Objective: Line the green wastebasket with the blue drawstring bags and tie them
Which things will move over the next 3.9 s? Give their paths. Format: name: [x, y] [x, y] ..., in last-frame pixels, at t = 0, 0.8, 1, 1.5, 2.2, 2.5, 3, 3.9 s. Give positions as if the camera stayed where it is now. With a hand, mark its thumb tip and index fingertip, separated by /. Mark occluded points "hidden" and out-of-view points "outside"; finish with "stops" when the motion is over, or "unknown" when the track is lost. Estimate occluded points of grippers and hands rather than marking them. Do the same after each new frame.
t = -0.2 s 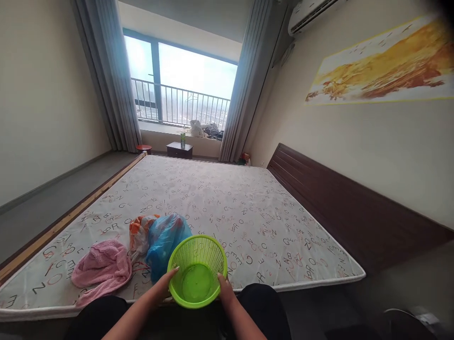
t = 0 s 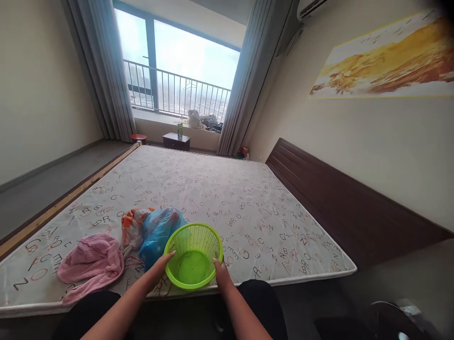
green plastic wastebasket: [194, 257] [198, 224] [197, 221] [199, 220] [215, 213] stops
blue bag with red drawstring: [160, 235] [160, 235] [160, 235] [160, 235] [168, 232] [167, 234] [174, 236] [187, 223]

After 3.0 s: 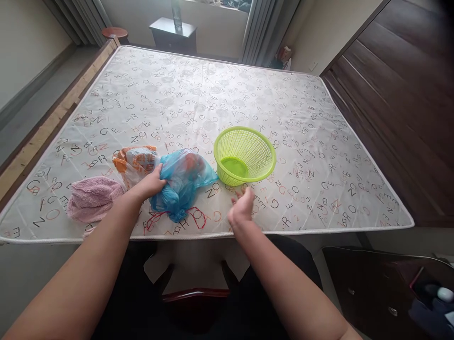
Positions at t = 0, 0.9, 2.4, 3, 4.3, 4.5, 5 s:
blue bag with red drawstring: [183, 181] [196, 169] [191, 168] stops
left hand: [170, 182]/[161, 163] [194, 181]/[189, 187] [204, 194]/[204, 190] [203, 192]/[197, 191] [204, 199]/[203, 200] [203, 199]/[204, 200] [206, 201]/[208, 197]
right hand: [246, 189]/[243, 187] [213, 186]/[210, 191] [207, 194]/[206, 196] [211, 189]/[209, 188] [209, 196]/[209, 198] stops

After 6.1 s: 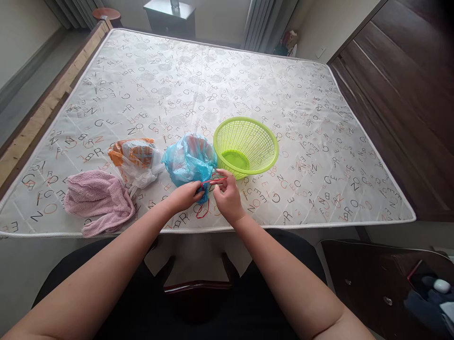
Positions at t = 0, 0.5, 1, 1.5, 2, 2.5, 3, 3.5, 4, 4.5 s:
right hand: [216, 187]/[216, 173] [215, 186]/[221, 175] [205, 190]/[208, 181] [206, 191]/[207, 179] [206, 194]/[205, 183] [208, 194]/[210, 188] stops

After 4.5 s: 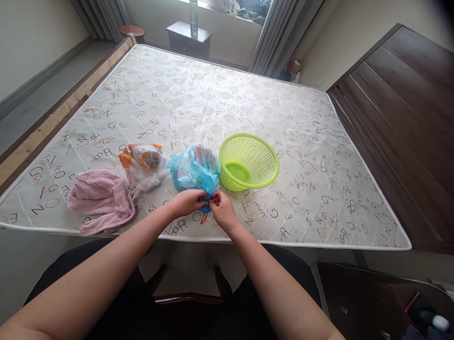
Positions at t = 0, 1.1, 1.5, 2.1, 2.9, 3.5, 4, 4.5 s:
right hand: [211, 200]/[210, 199] [209, 201]/[208, 199] [208, 202]/[207, 199] [209, 201]/[212, 203] [211, 204]/[207, 199] [216, 194]/[222, 194] [209, 201]/[216, 186] [212, 200]/[217, 189]

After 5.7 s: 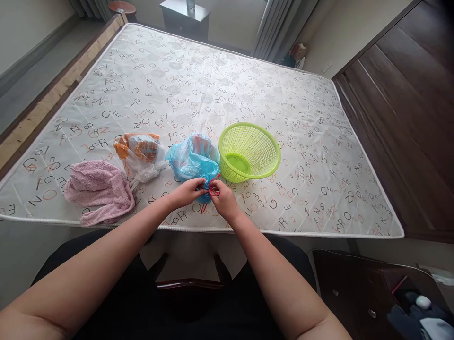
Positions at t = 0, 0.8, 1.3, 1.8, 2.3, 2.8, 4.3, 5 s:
right hand: [211, 191]/[208, 187] [212, 192]/[211, 185] [213, 191]/[210, 184] [212, 187]/[220, 182] [212, 185]/[219, 181] [211, 192]/[212, 177] [214, 191]/[218, 175] [212, 189]/[217, 172]

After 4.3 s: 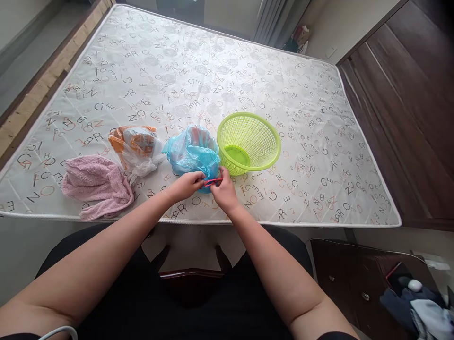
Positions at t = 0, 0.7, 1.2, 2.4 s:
left hand: [207, 182]/[202, 187] [209, 184]/[209, 188] [203, 186]/[200, 191] [209, 180]/[207, 178]
right hand: [213, 184]/[217, 167] [211, 182]/[215, 165] [212, 183]/[212, 169] [213, 173]/[224, 169]

